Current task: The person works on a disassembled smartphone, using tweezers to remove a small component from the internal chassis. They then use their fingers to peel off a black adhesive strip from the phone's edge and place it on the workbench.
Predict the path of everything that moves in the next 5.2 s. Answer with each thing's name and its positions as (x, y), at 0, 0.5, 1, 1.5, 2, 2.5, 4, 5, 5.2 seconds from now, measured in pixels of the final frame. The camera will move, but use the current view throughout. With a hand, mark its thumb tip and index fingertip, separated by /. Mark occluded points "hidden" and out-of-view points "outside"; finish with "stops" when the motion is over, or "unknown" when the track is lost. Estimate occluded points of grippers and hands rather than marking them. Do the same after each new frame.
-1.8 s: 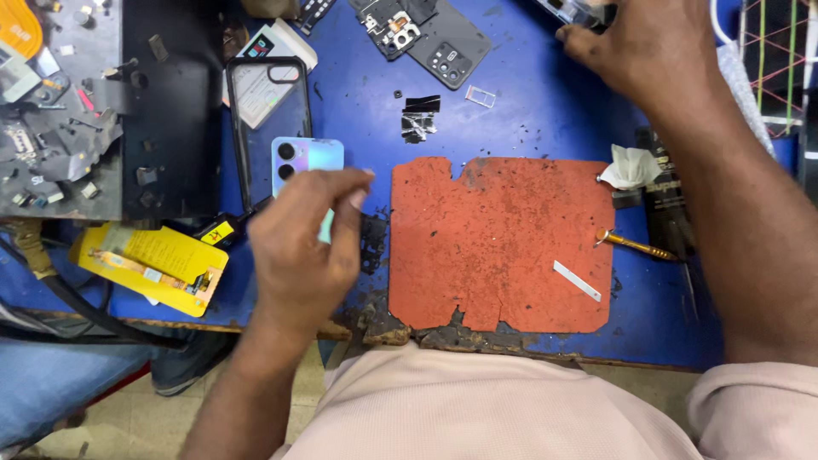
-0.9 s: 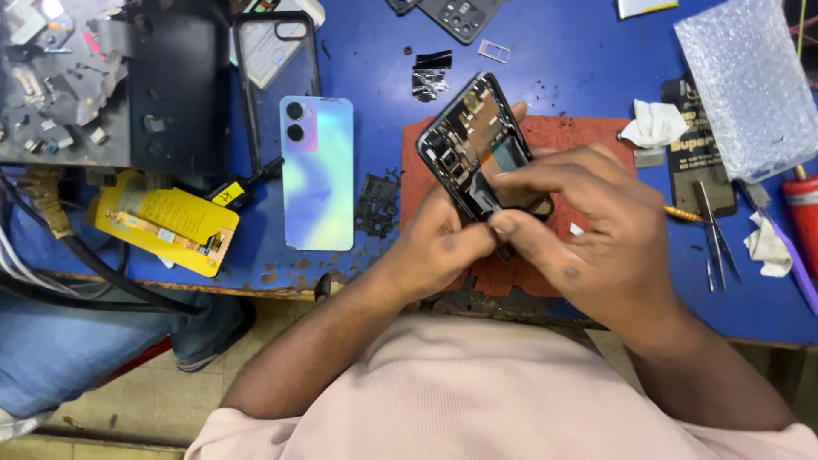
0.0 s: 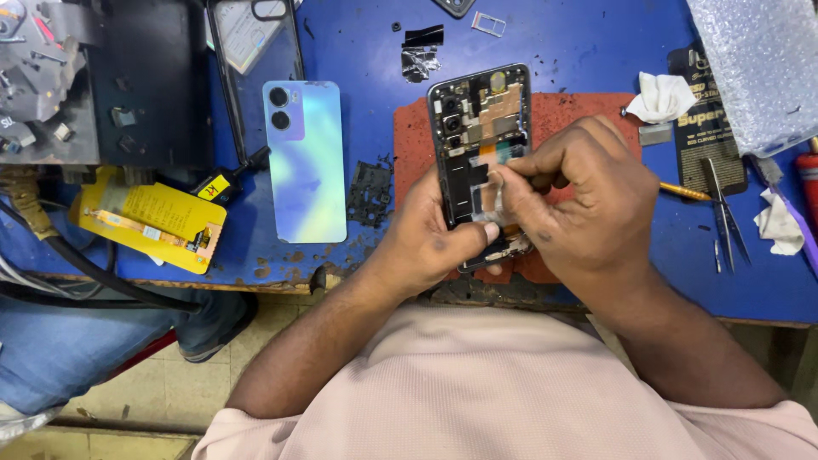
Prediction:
disassembled smartphone: (483, 164) (478, 173) (464, 155) (463, 147) (463, 152) (462, 152) (443, 143) (429, 139) (430, 146)
left hand: (488, 227)/(493, 170) (486, 231)/(500, 179) (433, 175)/(498, 169) (448, 193)/(489, 153) (443, 186)/(476, 154) (438, 184)/(472, 151) (438, 209)/(463, 124) (397, 198)/(478, 160) (395, 190)/(480, 161)
right hand: (502, 169)/(532, 176) (528, 167)/(546, 160) (513, 199)/(512, 183) (484, 219)/(493, 200) (486, 211)/(529, 201) (490, 203)/(539, 192) (466, 230)/(483, 216) (473, 258)/(449, 226) (487, 247)/(464, 228)

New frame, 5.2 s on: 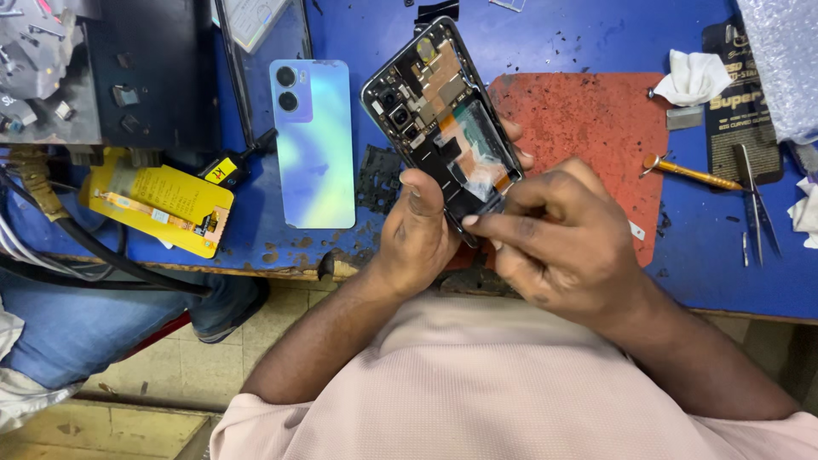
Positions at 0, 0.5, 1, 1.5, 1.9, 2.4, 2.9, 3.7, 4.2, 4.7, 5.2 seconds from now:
disassembled smartphone: (445, 128) (450, 130) (500, 164) (516, 172) (515, 172) (511, 167) (516, 174) (511, 168) (518, 168) (533, 161) (489, 148)
left hand: (406, 176)/(499, 144) (404, 173)/(502, 148) (441, 186)/(519, 169) (460, 203)/(526, 168) (466, 218)/(521, 167) (457, 206)/(521, 163) (469, 218)/(525, 166) (456, 194)/(518, 167) (467, 196)/(526, 173) (473, 187)/(538, 191) (433, 146)/(512, 167)
right hand: (504, 237)/(480, 217) (505, 236)/(479, 212) (524, 195)/(531, 178) (503, 187)/(525, 167) (511, 190)/(531, 175) (506, 187)/(526, 167) (508, 186)/(534, 174) (496, 201)/(512, 193) (497, 180)/(541, 194) (489, 224)/(552, 243) (470, 272)/(525, 282)

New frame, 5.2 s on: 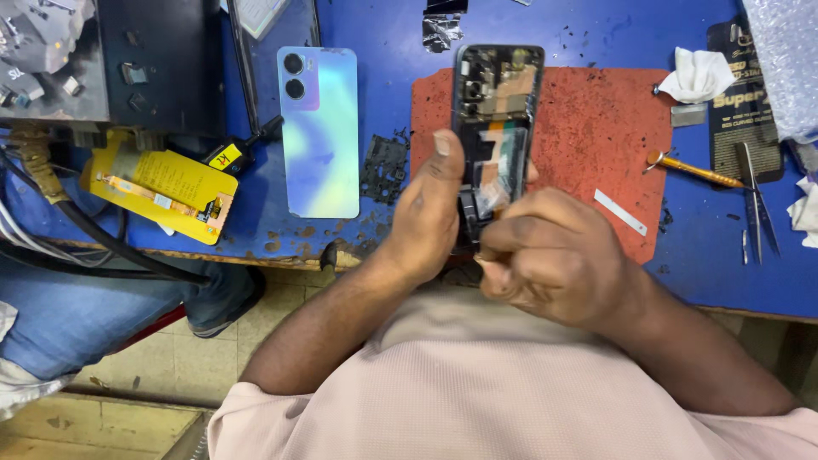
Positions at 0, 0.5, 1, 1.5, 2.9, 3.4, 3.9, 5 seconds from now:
metal tweezers: (754, 201) (754, 201) (754, 201) (754, 201) (754, 201) (754, 201) (798, 185) (592, 195)
left hand: (440, 139)/(517, 162) (438, 145)/(524, 165) (440, 159)/(487, 125) (507, 186)/(499, 119) (464, 161)/(461, 155) (457, 159)/(454, 154) (486, 161)/(479, 156) (476, 173)/(475, 166)
right hand: (474, 265)/(529, 275) (471, 249)/(525, 263) (493, 240)/(548, 255) (510, 183)/(574, 164) (485, 198)/(505, 180) outside (784, 237)/(809, 231) (532, 200)/(555, 180)

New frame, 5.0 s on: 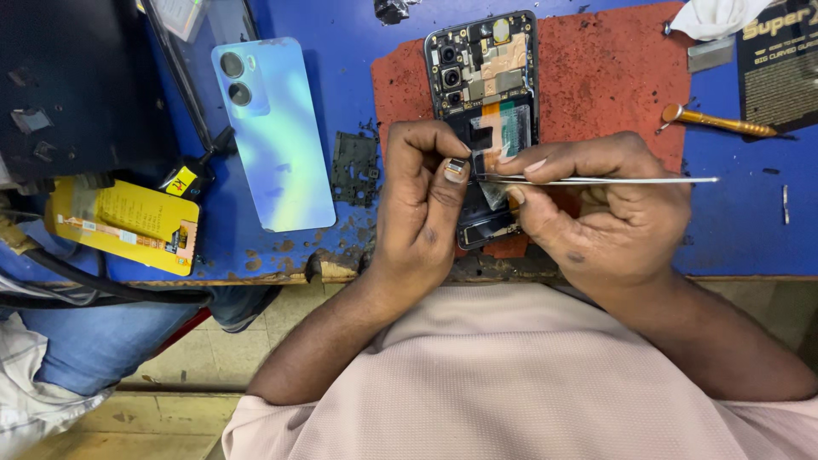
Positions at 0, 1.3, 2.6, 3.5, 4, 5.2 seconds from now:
disassembled smartphone: (487, 128) (487, 128) (474, 136) (458, 119) (449, 152) (419, 128)
metal tweezers: (598, 180) (593, 175) (600, 160) (569, 166) (560, 163) (582, 182)
left hand: (458, 164)/(455, 157) (455, 165)/(457, 159) (421, 154)/(417, 78) (412, 154)/(410, 76) (391, 150)/(431, 69) (391, 190)/(392, 63)
right hand: (524, 193)/(549, 168) (517, 194)/(536, 172) (535, 188)/(563, 170) (491, 179)/(514, 157) (492, 187)/(515, 165) (536, 202)/(554, 183)

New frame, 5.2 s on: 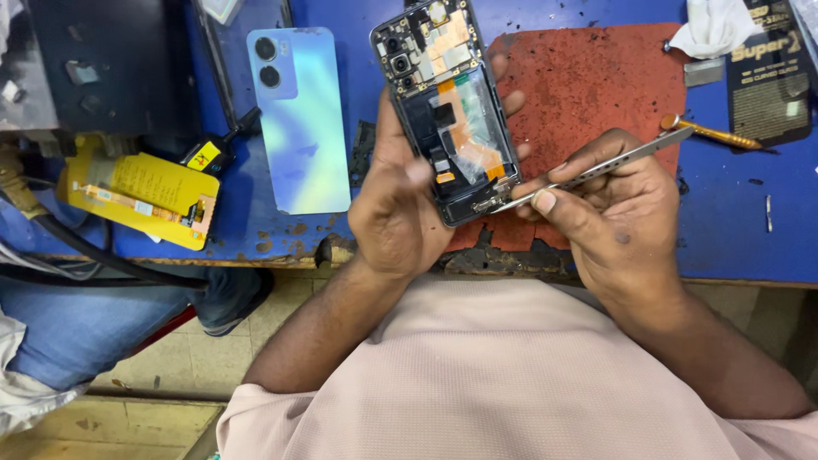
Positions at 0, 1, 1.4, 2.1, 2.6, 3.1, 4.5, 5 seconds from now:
disassembled smartphone: (449, 112) (451, 104) (457, 105) (451, 111) (446, 112) (452, 111) (607, 150) (590, 99)
metal tweezers: (592, 171) (576, 176) (605, 168) (751, 131) (640, 129) (652, 122) stops
left hand: (423, 164)/(429, 53) (467, 206)/(428, 63) (480, 216)/(426, 58) (435, 207)/(423, 65) (387, 137)/(418, 60) (501, 201)/(420, 61) (569, 142)/(678, 55) (534, 67)/(654, 46)
right hand: (546, 193)/(563, 176) (530, 193)/(553, 173) (550, 182)/(579, 168) (680, 142)/(695, 102) (668, 165)/(690, 132) (525, 216)/(541, 190) (594, 147)/(690, 93) (658, 106)/(642, 104)

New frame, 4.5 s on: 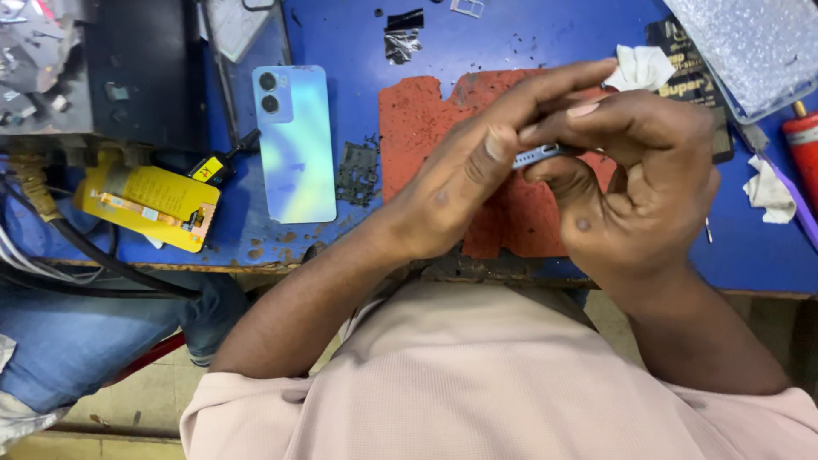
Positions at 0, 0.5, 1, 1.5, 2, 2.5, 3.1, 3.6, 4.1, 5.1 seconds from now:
disassembled smartphone: (537, 156) (525, 121) (526, 125) (516, 134) (493, 134) (501, 139) (505, 137) (510, 140) (523, 151) (526, 160)
thin metal blade: (556, 188) (556, 188) (556, 188) (556, 188) (556, 188) (561, 151) (567, 103) (567, 111) (587, 128) (560, 106)
left hand: (497, 137)/(578, 87) (469, 86)/(563, 82) (477, 88)/(561, 107) (484, 93)/(560, 115) (440, 85)/(535, 98) (472, 27)/(546, 76) (465, 20)/(550, 81) (480, 49)/(548, 100) (495, 66)/(558, 121) (509, 76)/(590, 113)
right hand: (526, 153)/(585, 109) (576, 128)/(561, 124) (565, 129)/(556, 118) (556, 131)/(541, 123) (628, 135)/(626, 133) (566, 196)/(583, 189) (603, 115)/(619, 98) (598, 139)/(586, 120) (604, 137)/(613, 107) (596, 135)/(591, 98)

